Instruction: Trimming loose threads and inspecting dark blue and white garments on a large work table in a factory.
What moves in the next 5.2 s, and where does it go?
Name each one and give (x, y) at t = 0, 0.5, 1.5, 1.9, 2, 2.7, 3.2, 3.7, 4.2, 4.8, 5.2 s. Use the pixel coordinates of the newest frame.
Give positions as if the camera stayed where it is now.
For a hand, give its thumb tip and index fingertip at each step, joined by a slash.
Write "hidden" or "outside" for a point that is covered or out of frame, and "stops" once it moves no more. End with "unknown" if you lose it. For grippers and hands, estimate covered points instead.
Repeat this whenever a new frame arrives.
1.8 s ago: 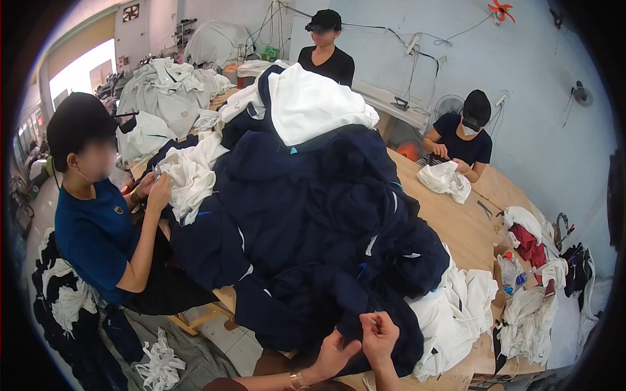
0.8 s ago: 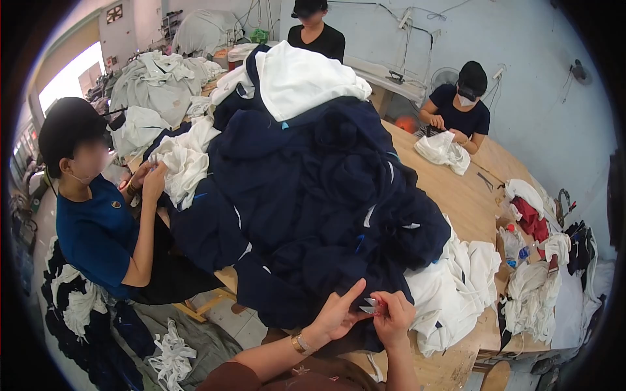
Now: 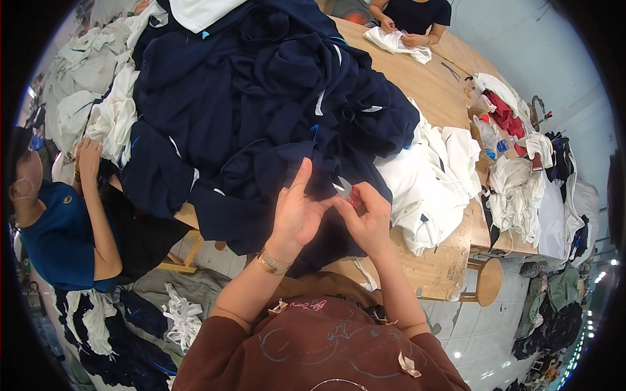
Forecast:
red-handled thread snips: (348, 193) (343, 186) (349, 187) (354, 190) (353, 189) (347, 199) (357, 183) (353, 180) (393, 182) (350, 185) (352, 188)
navy garment with blue stripe: (293, 186) (293, 184) (302, 185) (294, 182) (295, 182) (293, 190) (297, 185) (302, 181) (305, 195) (311, 188) (316, 182)
left hand: (304, 163)/(314, 174) (308, 165)/(321, 176) (321, 176)/(339, 179) (331, 180)/(348, 188) (334, 177)/(349, 185) (331, 165)/(330, 180) (322, 155)/(334, 162) (321, 156)/(335, 163) (347, 206)/(345, 201) (362, 246)/(343, 242) (361, 244)/(341, 245)
right hand: (334, 199)/(349, 199) (332, 192)/(353, 194) (334, 183)/(339, 173) (351, 189)/(351, 179) (352, 188)/(351, 179) (353, 193)/(350, 184) (341, 188)/(358, 185) (343, 185)/(359, 185) (383, 178)/(381, 183) (344, 185)/(353, 195) unknown

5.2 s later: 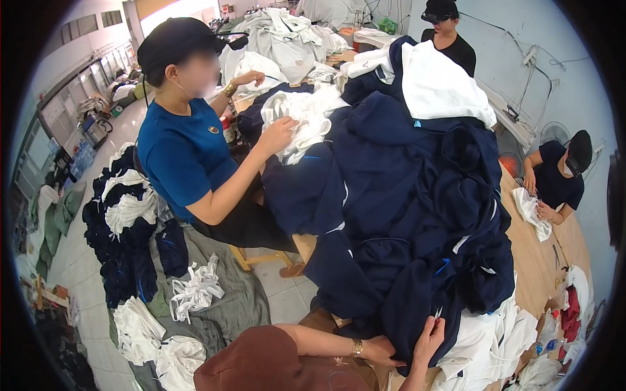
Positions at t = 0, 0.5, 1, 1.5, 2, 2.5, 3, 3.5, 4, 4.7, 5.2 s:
red-handled thread snips: (436, 322) (436, 326) (408, 349) (492, 378) (458, 364) (447, 359) (442, 360) (439, 353) (482, 378) (458, 389) (461, 334)
navy garment with blue stripe: (411, 298) (397, 309) (404, 321) (464, 315) (406, 318) (411, 314) (407, 313) (407, 316) (426, 324) (417, 334) (429, 329)
left hand: (403, 365)/(385, 355) (394, 374)/(391, 360) (421, 292)/(413, 284) (482, 269)/(484, 257) (402, 276)/(400, 258) (411, 276)/(407, 267) (420, 288)/(422, 284) (406, 365)/(411, 355) (413, 277)/(412, 278) (435, 316)/(436, 297) (422, 334)/(429, 330)

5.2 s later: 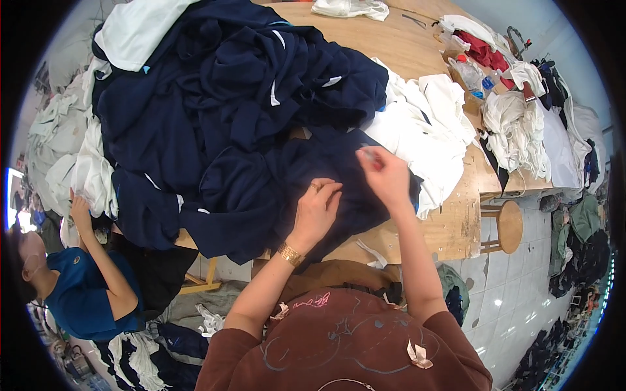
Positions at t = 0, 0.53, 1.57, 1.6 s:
red-handled thread snips: (372, 158) (349, 154) (370, 168) (369, 169)
navy garment with blue stripe: (337, 186) (314, 204) (339, 203) (339, 202)
left hand: (338, 195)/(338, 186) (290, 159)/(294, 147) (332, 158)/(334, 150) (332, 157)/(335, 149)
right hand: (363, 155)/(367, 152) (336, 166)/(340, 173) (370, 173)/(378, 175) (368, 174)/(377, 177)

